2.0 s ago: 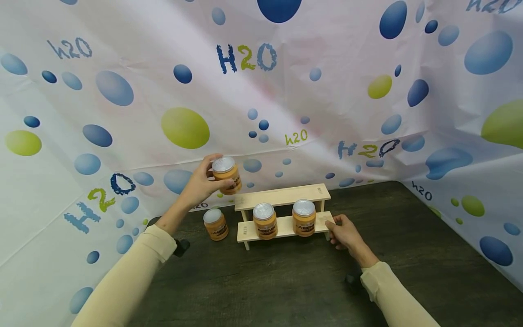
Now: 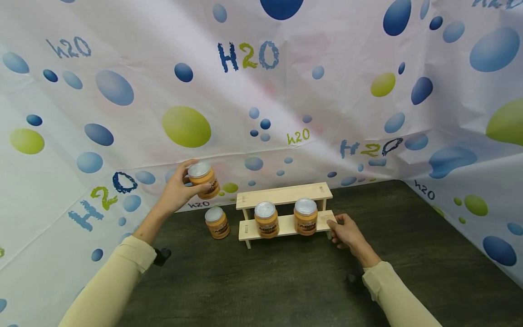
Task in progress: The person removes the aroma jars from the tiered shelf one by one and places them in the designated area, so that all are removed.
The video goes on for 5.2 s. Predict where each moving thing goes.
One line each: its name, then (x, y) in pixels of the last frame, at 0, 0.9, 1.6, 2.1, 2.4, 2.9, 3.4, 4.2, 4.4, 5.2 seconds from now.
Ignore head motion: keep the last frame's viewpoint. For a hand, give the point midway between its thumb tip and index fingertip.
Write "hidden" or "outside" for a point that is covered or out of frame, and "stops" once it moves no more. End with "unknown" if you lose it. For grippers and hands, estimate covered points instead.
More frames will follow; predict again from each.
orange aroma jar with silver lid: (204, 181) (193, 188) (189, 196) (185, 197) (184, 199) (182, 200) (180, 201) (180, 202) (179, 203) (181, 208)
left hand: (201, 171) (191, 179) (187, 187) (183, 189) (181, 191) (179, 192) (177, 193) (178, 194) (177, 194) (178, 201)

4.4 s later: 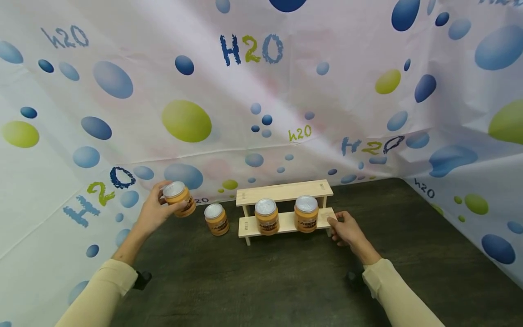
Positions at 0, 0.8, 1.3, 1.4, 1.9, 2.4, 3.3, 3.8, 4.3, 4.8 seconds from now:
orange aroma jar with silver lid: (179, 200) (180, 205) (183, 210) (184, 212) (185, 218) (186, 224) stops
left hand: (176, 191) (178, 198) (180, 202) (181, 204) (183, 211) (184, 217) (184, 216) (186, 188) (223, 182) (264, 184)

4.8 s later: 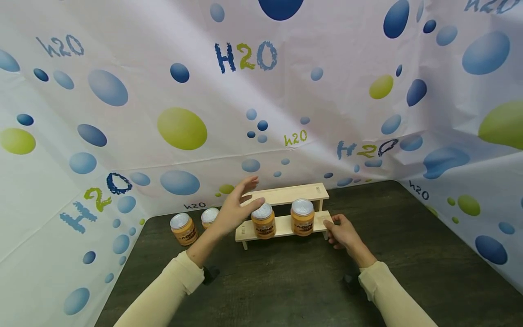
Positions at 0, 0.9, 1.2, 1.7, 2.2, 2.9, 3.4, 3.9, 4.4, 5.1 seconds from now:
left hand: (260, 188) (299, 204) (304, 208) stops

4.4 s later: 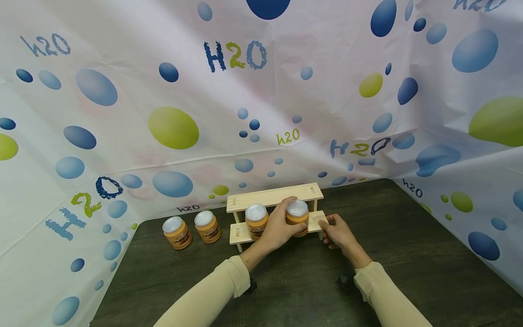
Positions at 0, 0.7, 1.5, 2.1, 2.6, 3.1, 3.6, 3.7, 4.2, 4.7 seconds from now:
orange aroma jar with silver lid: (297, 218) (297, 218) (298, 215) (296, 209) (294, 205) (292, 202) (289, 200) (288, 199) (278, 197) (270, 196)

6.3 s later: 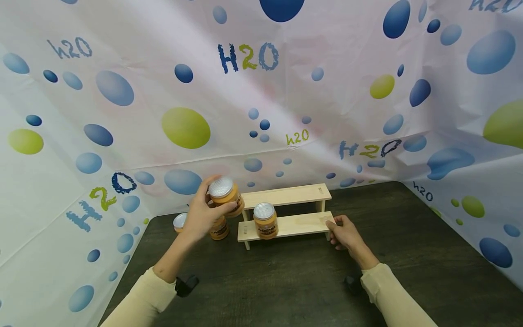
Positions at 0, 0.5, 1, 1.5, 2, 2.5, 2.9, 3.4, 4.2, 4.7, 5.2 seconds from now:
orange aroma jar with silver lid: (226, 198) (218, 203) (211, 209) (209, 221) (208, 233) (211, 244) (211, 245) (212, 250) stops
left hand: (227, 190) (219, 194) (212, 201) (210, 212) (209, 224) (211, 236) (211, 238) (212, 243) (212, 236) (232, 207) (261, 208)

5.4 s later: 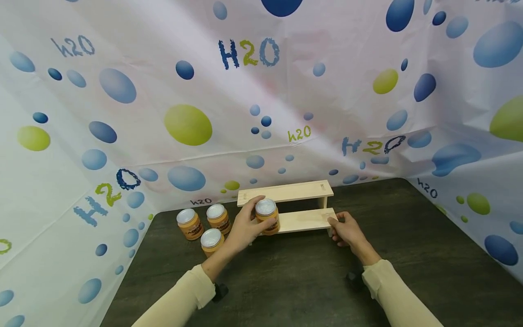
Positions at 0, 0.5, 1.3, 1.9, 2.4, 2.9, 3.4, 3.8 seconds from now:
orange aroma jar with silver lid: (267, 217) (267, 218) (266, 217) (267, 217) (266, 217) (264, 215) (263, 210) (263, 207)

